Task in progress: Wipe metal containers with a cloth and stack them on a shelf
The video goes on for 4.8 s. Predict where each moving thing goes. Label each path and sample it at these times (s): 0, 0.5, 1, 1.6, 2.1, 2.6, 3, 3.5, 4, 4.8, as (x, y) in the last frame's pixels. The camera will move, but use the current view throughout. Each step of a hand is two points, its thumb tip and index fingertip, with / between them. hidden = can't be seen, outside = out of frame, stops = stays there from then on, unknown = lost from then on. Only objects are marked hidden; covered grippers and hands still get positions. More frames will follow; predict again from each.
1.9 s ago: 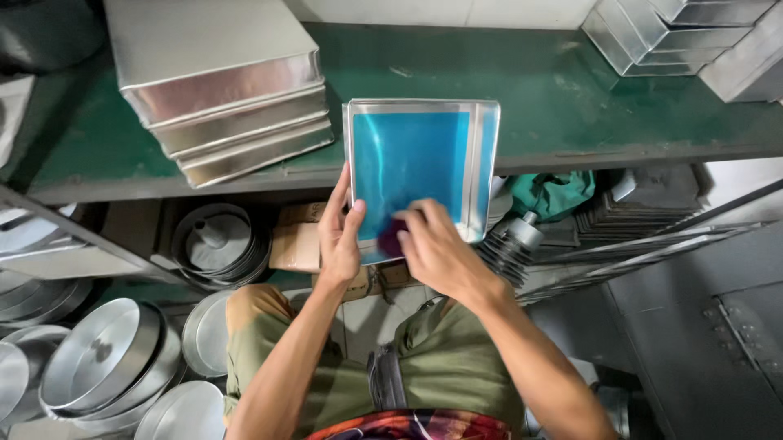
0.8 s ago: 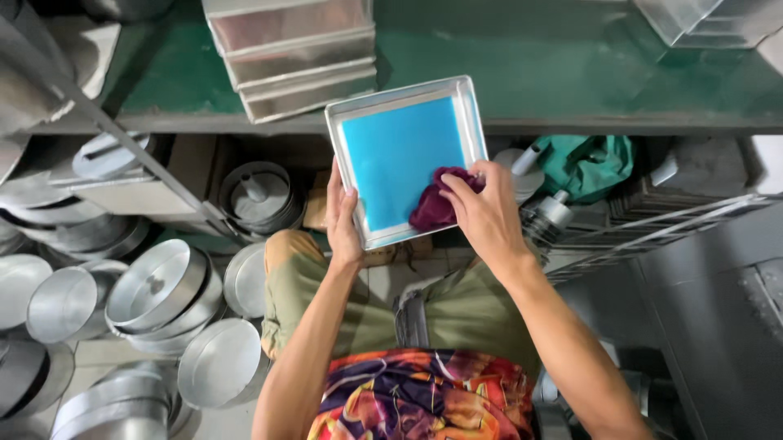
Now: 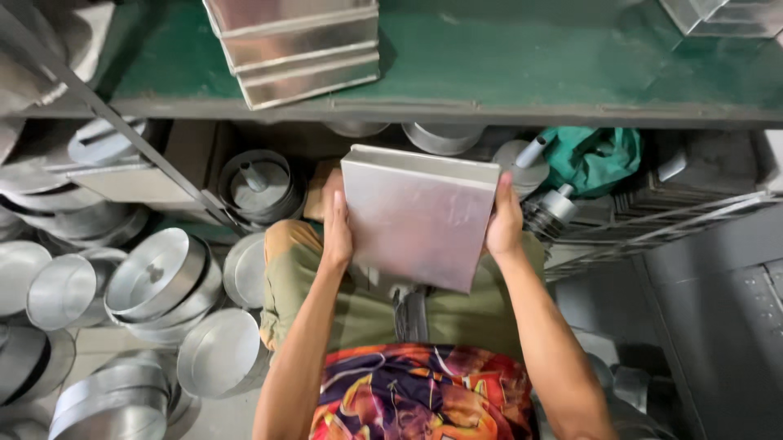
square metal pan with blue inside: (418, 218) (421, 203) (425, 196) (568, 67) outside outside outside outside outside outside
maroon cloth: (446, 221) (482, 183) (470, 159) (588, 196) (775, 94) outside outside outside outside (765, 8)
left hand: (338, 193)/(343, 185) (352, 194)/(368, 209) (359, 188)/(382, 206) (484, 34)/(490, 73) (681, 46)/outside outside outside outside outside outside
right hand: (506, 186)/(477, 190) (531, 143)/(494, 147) (427, 165)/(424, 147) (573, 177)/(633, 137) outside outside outside outside outside outside

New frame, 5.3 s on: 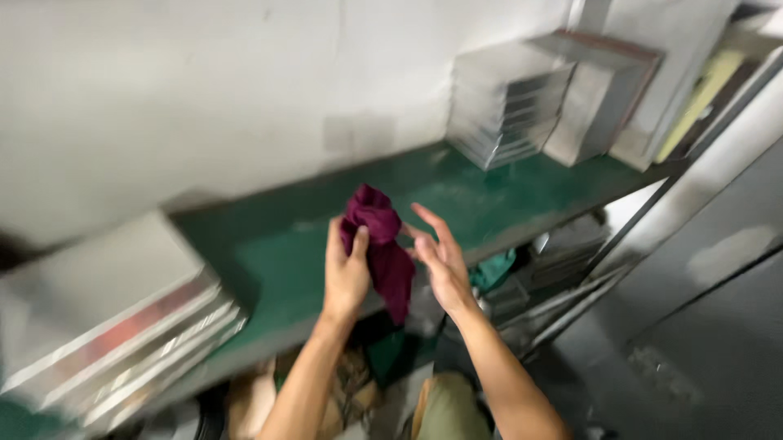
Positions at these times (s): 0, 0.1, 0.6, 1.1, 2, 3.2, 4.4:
maroon cloth: (379, 244) (364, 271) (327, 379) (339, 395) (326, 372) (336, 382) (339, 380)
left hand: (363, 236)/(363, 222) (352, 263)/(346, 250) (302, 367)/(319, 346) (296, 392)/(297, 398) (276, 385)/(305, 398) (298, 392)/(293, 381) (287, 400)/(283, 383)
right hand: (419, 240)/(419, 208) (394, 300)/(388, 254) (376, 401)/(363, 352) (371, 367)/(378, 348) (367, 382)/(349, 371) (390, 357)/(378, 347) (392, 347)/(390, 327)

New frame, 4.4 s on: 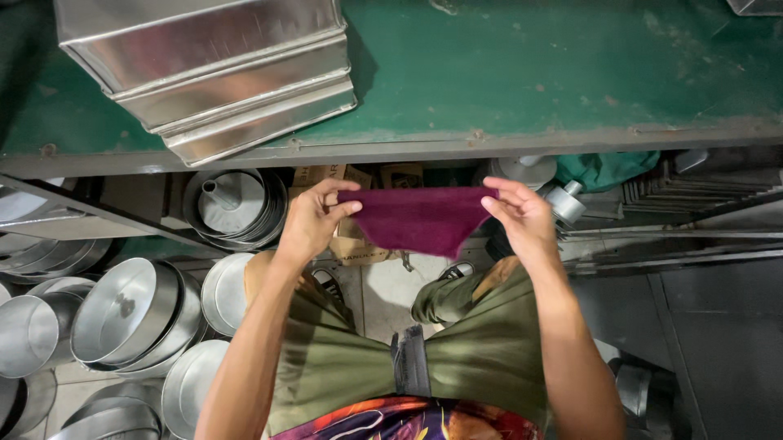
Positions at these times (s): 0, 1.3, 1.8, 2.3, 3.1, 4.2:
maroon cloth: (418, 218) (414, 217) (416, 233) (424, 253) (432, 240) outside
square metal pan: (199, 34) (199, 34) (199, 34) (199, 34) (199, 34) outside
left hand: (362, 216)/(361, 198) (406, 236)/(372, 182) (419, 220)/(427, 199) (399, 250)/(400, 262) (413, 239)/(435, 215) outside
right hand: (485, 207)/(490, 184) (433, 234)/(430, 215) (431, 257)/(413, 238) (443, 262)/(449, 269) (466, 237)/(447, 222) outside

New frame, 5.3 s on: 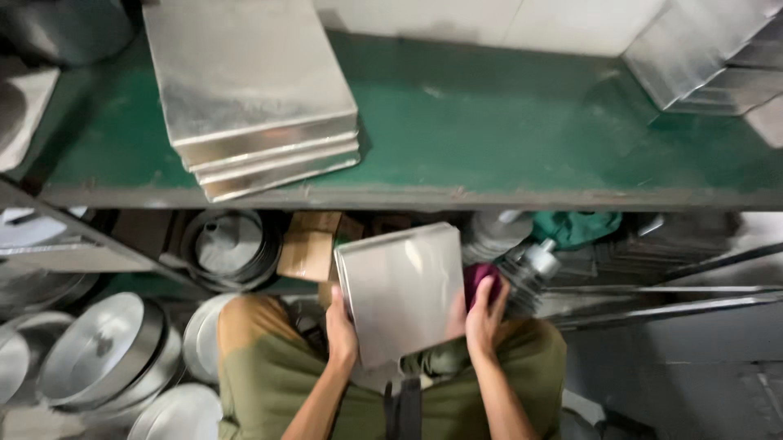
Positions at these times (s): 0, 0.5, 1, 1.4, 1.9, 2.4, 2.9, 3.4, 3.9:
maroon cloth: (478, 284) (413, 249) (393, 262) (398, 283) (410, 273) (414, 276) (418, 273) (432, 284) (400, 283)
square metal pan: (403, 293) (384, 292) (394, 293) (412, 300) (386, 292) (383, 289) (384, 289) (383, 295) (398, 284)
left hand: (337, 296)/(370, 306) (335, 282)/(363, 302) (340, 290)/(350, 321) (360, 298)/(361, 322) (323, 279)/(342, 294) (332, 271)/(347, 294) (323, 270)/(332, 303) (328, 273)/(327, 301) (384, 264)/(393, 302)
right hand: (491, 287)/(497, 282) (405, 264)/(407, 239) (402, 264)/(388, 249) (394, 279)/(397, 286) (418, 275)/(414, 251) (422, 276)/(413, 260) (426, 277)/(417, 261) (438, 285)/(421, 273) (398, 278)/(390, 271)

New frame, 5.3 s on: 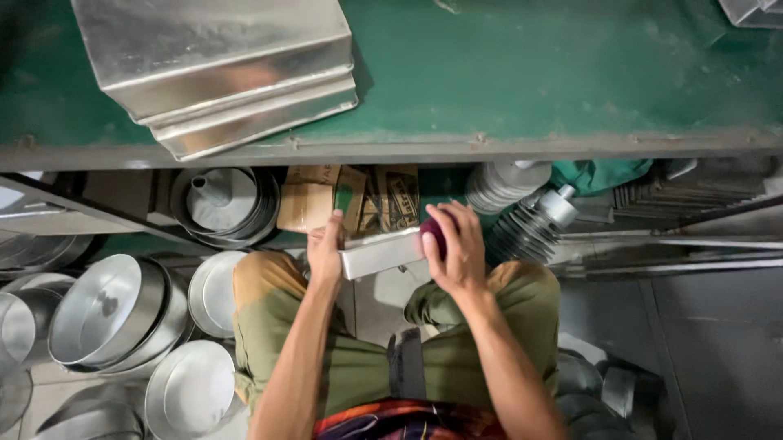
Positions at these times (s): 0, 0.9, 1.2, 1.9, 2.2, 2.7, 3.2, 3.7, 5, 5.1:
maroon cloth: (433, 237) (446, 237) (438, 216) (450, 232) (437, 221) (396, 250) (410, 268) (402, 260) (436, 254) (454, 244)
square metal pan: (391, 252) (400, 251) (409, 242) (402, 249) (405, 243) (420, 247) (426, 251) (422, 243) (415, 237) (402, 247)
left hand: (338, 216)/(340, 255) (381, 237)/(384, 233) (403, 233)/(395, 253) (378, 250)/(362, 270) (375, 239)/(392, 236) (379, 243)/(376, 273) (378, 248)/(379, 272) (360, 231)/(364, 268) (375, 235)/(368, 255) (375, 234)/(365, 264)
right hand: (429, 243)/(430, 214) (430, 240)/(445, 230) (443, 226)/(441, 200) (449, 222)/(438, 212) (424, 222)/(437, 227) (395, 255)/(389, 236) (380, 277)/(374, 252) (364, 272)/(363, 241) (381, 264)/(371, 244) (398, 259)/(393, 238)

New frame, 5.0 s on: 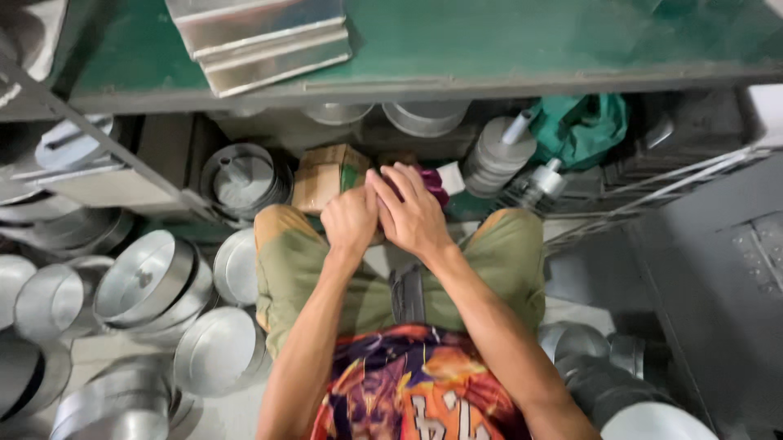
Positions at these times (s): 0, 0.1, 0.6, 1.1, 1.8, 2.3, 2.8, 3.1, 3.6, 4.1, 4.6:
maroon cloth: (425, 189) (439, 181) (443, 183) (444, 183) (453, 170) (460, 179) (409, 189) (446, 179) (472, 182) (486, 187) (435, 160)
square metal pan: (410, 193) (399, 202) (400, 199) (396, 199) (386, 195) (389, 180) (434, 190) (406, 195) (398, 206) (410, 199) (425, 194)
left hand: (375, 190)/(370, 213) (375, 188)/(368, 221) (362, 193)/(358, 214) (341, 186)/(347, 198) (314, 183)/(325, 200) (328, 170)/(330, 161) (362, 178)/(375, 211) (361, 177)/(370, 198) (326, 166)/(331, 181) (341, 185)/(364, 193) (358, 181)/(375, 183)
right hand: (379, 202)/(369, 182) (393, 198)/(388, 178) (436, 177)/(431, 170) (424, 183)/(412, 161) (455, 160)/(449, 139) (449, 160)/(443, 153) (373, 193)/(365, 167) (404, 184)/(392, 157) (468, 154)/(459, 135) (487, 156)/(485, 166) (397, 164)/(386, 121)

